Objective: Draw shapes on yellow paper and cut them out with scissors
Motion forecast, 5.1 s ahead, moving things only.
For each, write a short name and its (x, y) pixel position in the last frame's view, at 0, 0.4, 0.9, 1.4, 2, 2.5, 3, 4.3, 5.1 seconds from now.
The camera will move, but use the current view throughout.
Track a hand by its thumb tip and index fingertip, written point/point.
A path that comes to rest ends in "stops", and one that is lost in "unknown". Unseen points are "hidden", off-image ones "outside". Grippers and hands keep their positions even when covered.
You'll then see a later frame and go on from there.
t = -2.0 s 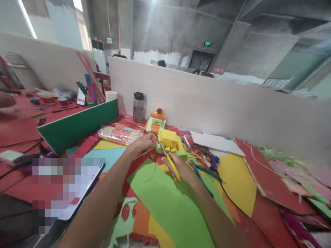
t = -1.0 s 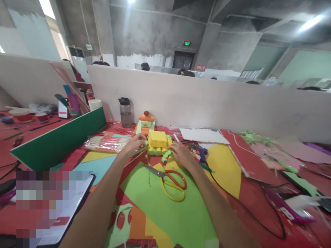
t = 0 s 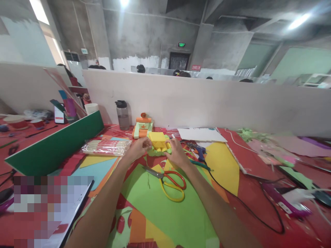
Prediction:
left hand: (152, 147)/(151, 146) (154, 153)/(156, 150) (154, 153)/(157, 154) (150, 151)/(149, 148) (154, 146)/(150, 150) (155, 149)/(152, 153) (156, 150)/(152, 154) (155, 151)/(151, 153) (155, 151)/(151, 151)
right hand: (166, 152)/(165, 144) (174, 146)/(172, 140) (167, 149)/(163, 149) (162, 150)/(158, 149) (161, 148)/(157, 147) (159, 151)/(157, 152) (159, 151)/(158, 153) (160, 150)/(158, 149) (196, 154)/(203, 157)

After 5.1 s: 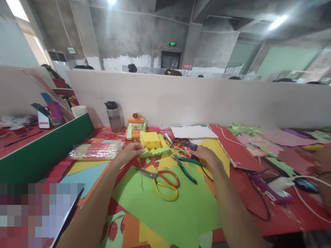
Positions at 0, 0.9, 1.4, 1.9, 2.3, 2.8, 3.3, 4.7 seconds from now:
blue hot glue gun: (193, 147) (180, 139) (166, 146) (165, 147) (165, 146) (165, 146) (165, 146) (190, 136)
right hand: (189, 152)/(196, 155) (182, 150)/(180, 149) (163, 149)/(166, 155) (161, 149)/(160, 152) (160, 149)/(162, 154) (161, 148)/(165, 155) (161, 149)/(163, 155) (186, 147)/(189, 145)

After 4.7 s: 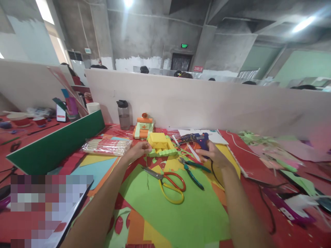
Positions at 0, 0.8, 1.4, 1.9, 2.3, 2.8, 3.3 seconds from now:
blue hot glue gun: (200, 139) (202, 147) (202, 152) stops
right hand: (194, 150)/(198, 149) (201, 152)/(205, 155) (164, 157)/(162, 152) (162, 154)/(160, 152) (160, 151)/(159, 149) (158, 153)/(157, 150) (158, 153)/(156, 151)

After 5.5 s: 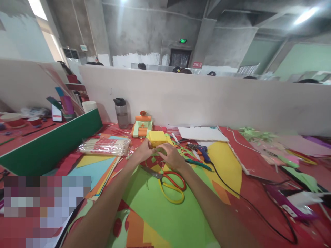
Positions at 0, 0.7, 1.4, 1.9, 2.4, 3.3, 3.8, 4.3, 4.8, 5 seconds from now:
left hand: (158, 151)/(151, 146) (157, 153)/(150, 147) (156, 152)/(150, 147) (157, 151)/(151, 147) (157, 151)/(152, 147) (153, 150)/(154, 147) (142, 139)/(144, 141) (143, 144)/(141, 148) (141, 146)/(137, 149) (150, 144)/(146, 149)

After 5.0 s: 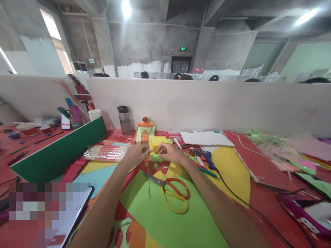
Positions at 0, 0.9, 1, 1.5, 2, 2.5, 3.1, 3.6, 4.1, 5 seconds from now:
left hand: (152, 150)/(148, 155) (157, 156)/(155, 157) (157, 154)/(155, 156) (151, 153)/(149, 152) (150, 150)/(147, 150) (150, 149)/(148, 151) (151, 154)/(150, 147) (148, 150)/(147, 145) (154, 153)/(153, 149) (155, 154)/(156, 141)
right hand: (159, 156)/(158, 152) (163, 147)/(165, 147) (167, 146)/(166, 148) (169, 156)/(170, 153) (170, 157)/(170, 153) (166, 156)/(162, 157) (164, 157)/(158, 155) (168, 153)/(165, 152) (172, 153)/(172, 147) (170, 150)/(168, 141)

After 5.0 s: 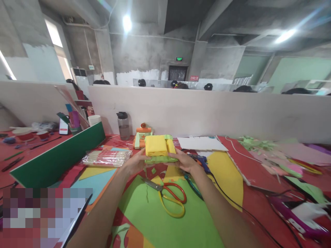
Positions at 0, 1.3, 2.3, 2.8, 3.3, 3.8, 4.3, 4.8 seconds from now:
yellow and green paper tank model: (158, 149) (159, 141) (159, 154) (155, 150) (157, 148) (161, 146) (167, 141) (168, 140)
left hand: (153, 159)/(154, 146) (154, 149)/(149, 145) (153, 167)/(154, 151) (146, 160)/(147, 150) (144, 158)/(148, 145) (145, 153)/(144, 143) (148, 178)/(150, 176) (141, 163)/(145, 162)

